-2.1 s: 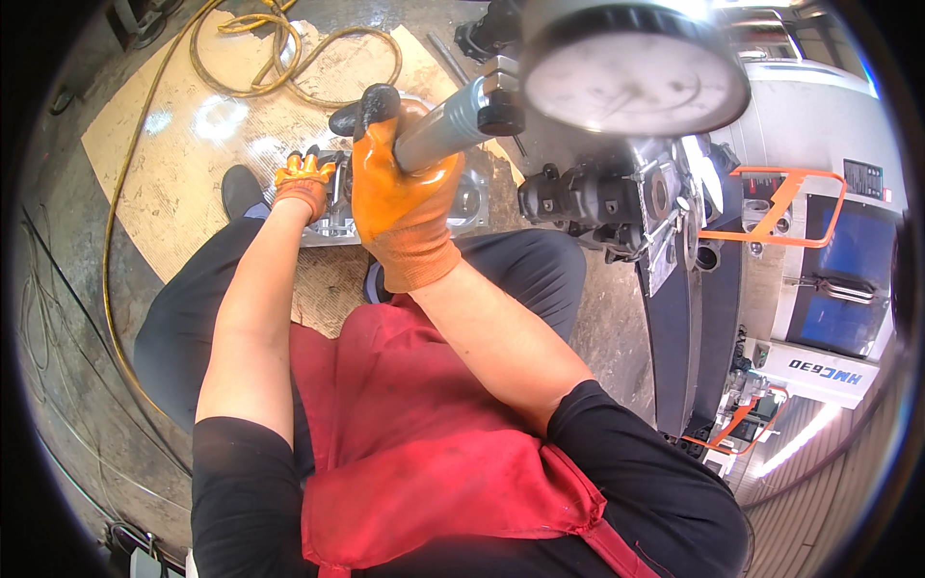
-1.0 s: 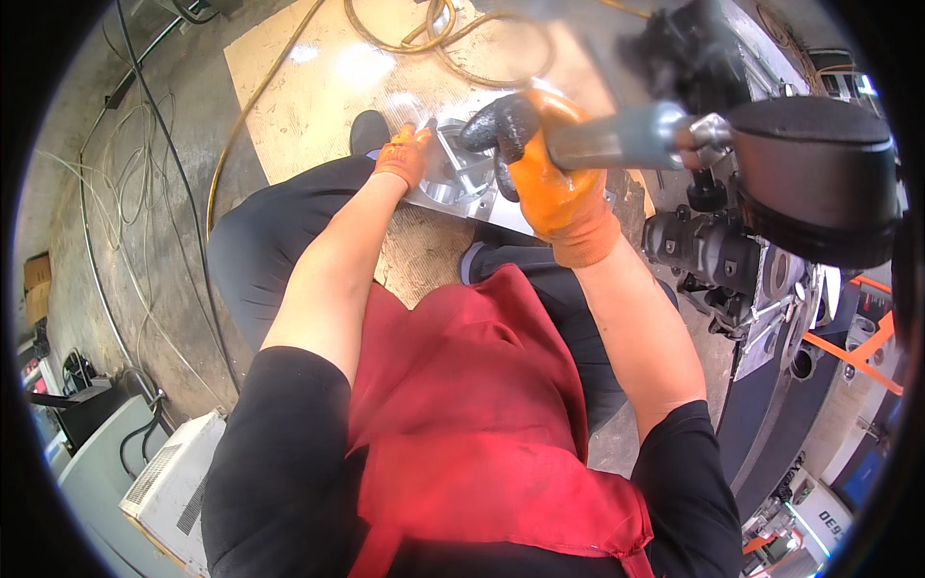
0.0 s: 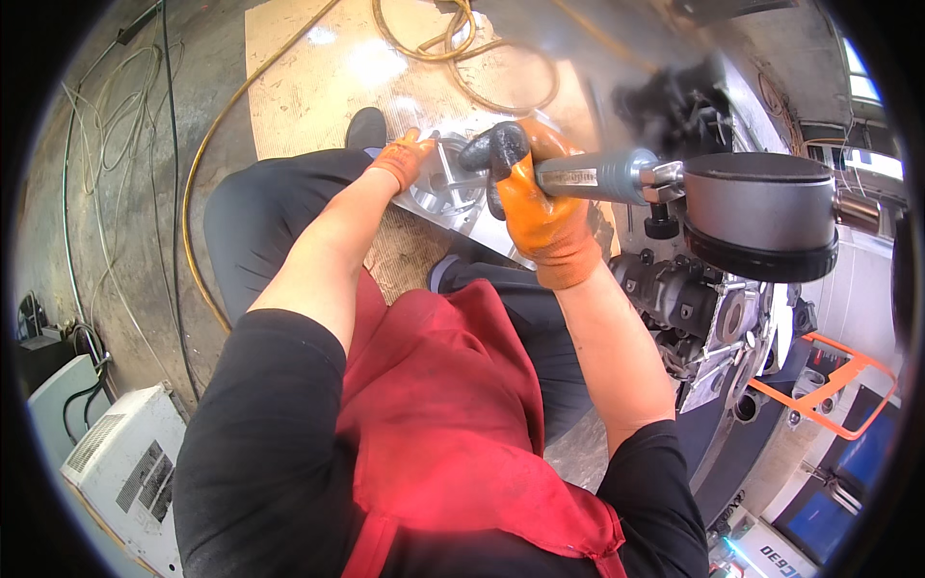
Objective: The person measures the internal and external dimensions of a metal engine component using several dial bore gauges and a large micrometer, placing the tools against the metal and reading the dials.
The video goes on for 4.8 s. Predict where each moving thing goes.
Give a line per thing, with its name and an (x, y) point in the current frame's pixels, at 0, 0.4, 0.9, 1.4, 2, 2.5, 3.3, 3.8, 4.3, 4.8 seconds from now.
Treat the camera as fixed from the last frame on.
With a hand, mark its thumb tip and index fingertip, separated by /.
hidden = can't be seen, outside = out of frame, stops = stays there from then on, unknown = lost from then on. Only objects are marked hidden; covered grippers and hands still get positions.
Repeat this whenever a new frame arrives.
large dial bore gauge: (556, 176) (544, 149) (493, 141) (485, 155) (488, 133) (486, 140) (762, 302) (768, 247) (763, 90) (750, 111)
left hand: (412, 157)/(432, 144) (414, 158)/(433, 146) (414, 155)/(429, 143) (415, 155)/(427, 142) (420, 161)/(430, 146) (422, 158)/(429, 142) (481, 87)/(479, 60) (668, 188)/(701, 182) (723, 49)/(726, 39) (734, 94)/(737, 91)
right hand: (497, 134)/(479, 154) (483, 135)/(478, 125) (459, 152)/(469, 128) (450, 158)/(469, 129) (460, 135)/(474, 118) (457, 145)/(476, 135) (759, 243)/(760, 240) (769, 292)/(770, 276) (630, 256)/(638, 233) (631, 199)/(616, 195)

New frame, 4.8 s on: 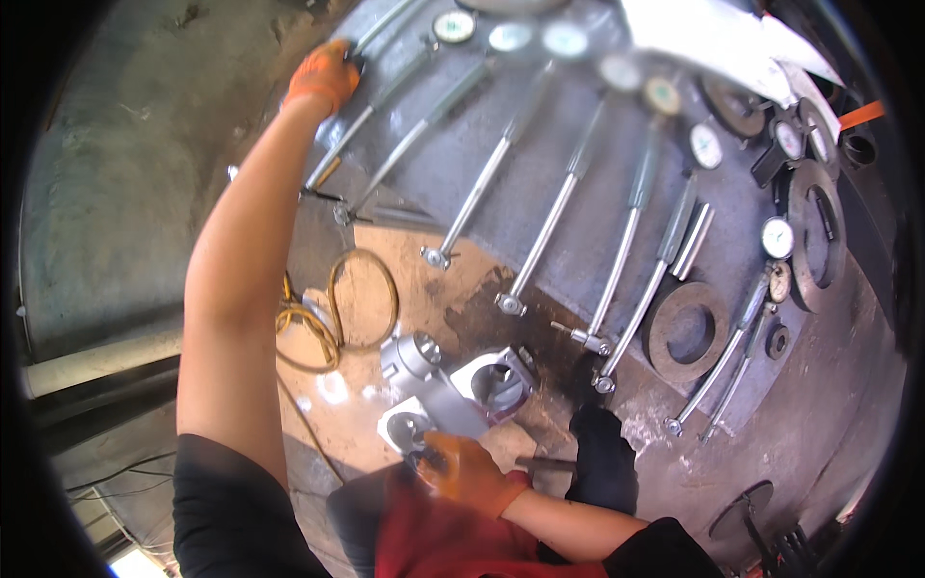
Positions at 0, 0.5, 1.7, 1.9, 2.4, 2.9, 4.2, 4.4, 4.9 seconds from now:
large dial bore gauge: (373, 32) hidden hidden hidden (319, 119) (319, 119) hidden hidden hidden
aluminum engine housing: (448, 397) (448, 397) (459, 408) (473, 396) (412, 412) (410, 418) (413, 468) (410, 510) (410, 510)
short steel plug gauge pin: (692, 240) (692, 240) (692, 240) (692, 240) (692, 240) (692, 240) (463, 535) (477, 540) (503, 500)
left hand: (350, 65)/(348, 49) (264, 150)/(242, 107) (453, 478)/(437, 458) (472, 480)/(450, 454) (397, 470)/(377, 446) (394, 477)/(370, 459) (405, 469)/(383, 460) outside/(473, 577) (496, 535)/(482, 525)
right hand: (419, 466)/(425, 444) (427, 480)/(433, 465) (450, 484)/(453, 470) (468, 487)/(475, 479) (427, 500)/(440, 480) (703, 224)/(719, 236) outside outside/(475, 565) (500, 543)/(494, 532)

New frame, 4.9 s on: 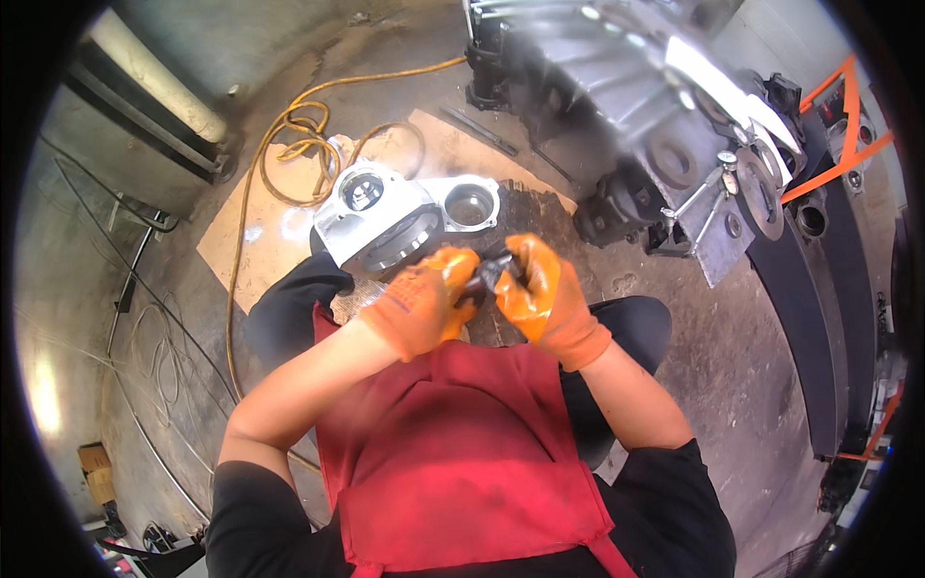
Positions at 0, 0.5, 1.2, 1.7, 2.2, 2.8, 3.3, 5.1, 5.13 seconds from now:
aluminum engine housing: (397, 220) (391, 211) (387, 223) (388, 226) (389, 225) (388, 227) (382, 226) (381, 205) (380, 206)
short steel plug gauge pin: (496, 267) (451, 188) (412, 215) (416, 216) (415, 215) (424, 210) (420, 213) (466, 278) (472, 276)
left hand: (472, 311)/(475, 264) (341, 250)/(349, 214) (343, 251)/(351, 216) (339, 250)/(346, 214) (343, 244)/(346, 216) (343, 245)/(348, 211) (346, 247)/(354, 211) (299, 220)/(303, 181) (302, 221)/(307, 182)
right hand: (503, 269)/(506, 242) (463, 191)/(463, 171) (428, 227)/(414, 212) (427, 224)/(417, 211) (422, 225)/(412, 211) (419, 209)/(417, 190) (418, 215)/(421, 208) (453, 284)/(464, 281) (461, 283)/(472, 279)

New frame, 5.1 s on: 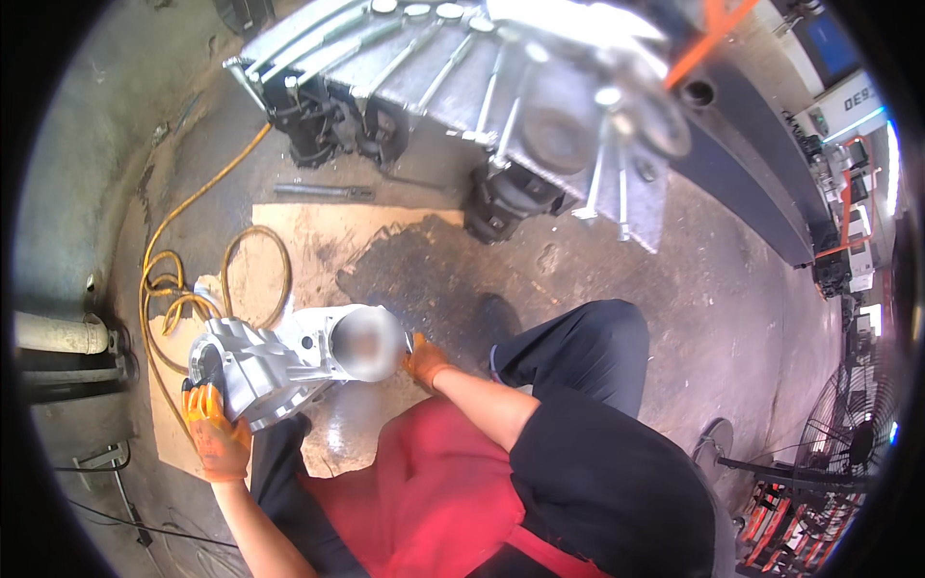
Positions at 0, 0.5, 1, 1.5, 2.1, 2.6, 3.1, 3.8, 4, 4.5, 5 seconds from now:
aluminum engine housing: (286, 361) (310, 379) (310, 397) (305, 387) (285, 393) (280, 397) (282, 399) (309, 390) (311, 385) (311, 347) (311, 333)
short steel plug gauge pin: (409, 342) (565, 105) hidden hidden hidden hidden hidden hidden hidden hidden (509, 94)
left hand: (231, 418)/(208, 386) (287, 417)/(270, 398) (295, 427)/(271, 398) (296, 426)/(280, 402) (294, 446)/(289, 410) (295, 445)/(286, 406) (297, 443)/(285, 406) (297, 471)/(279, 442) (297, 445)/(274, 408) (290, 373)/(241, 344) (263, 358)/(228, 329)
right hand: (403, 355)/(411, 343) (566, 122)/(571, 121) (561, 77)/(573, 73) (475, 358)/(467, 312) (447, 340)/(429, 315) (441, 345)/(431, 319) (447, 342)/(437, 319) (449, 355)/(439, 321) (449, 363)/(444, 328) (441, 413)/(443, 380) (430, 396)/(438, 383)

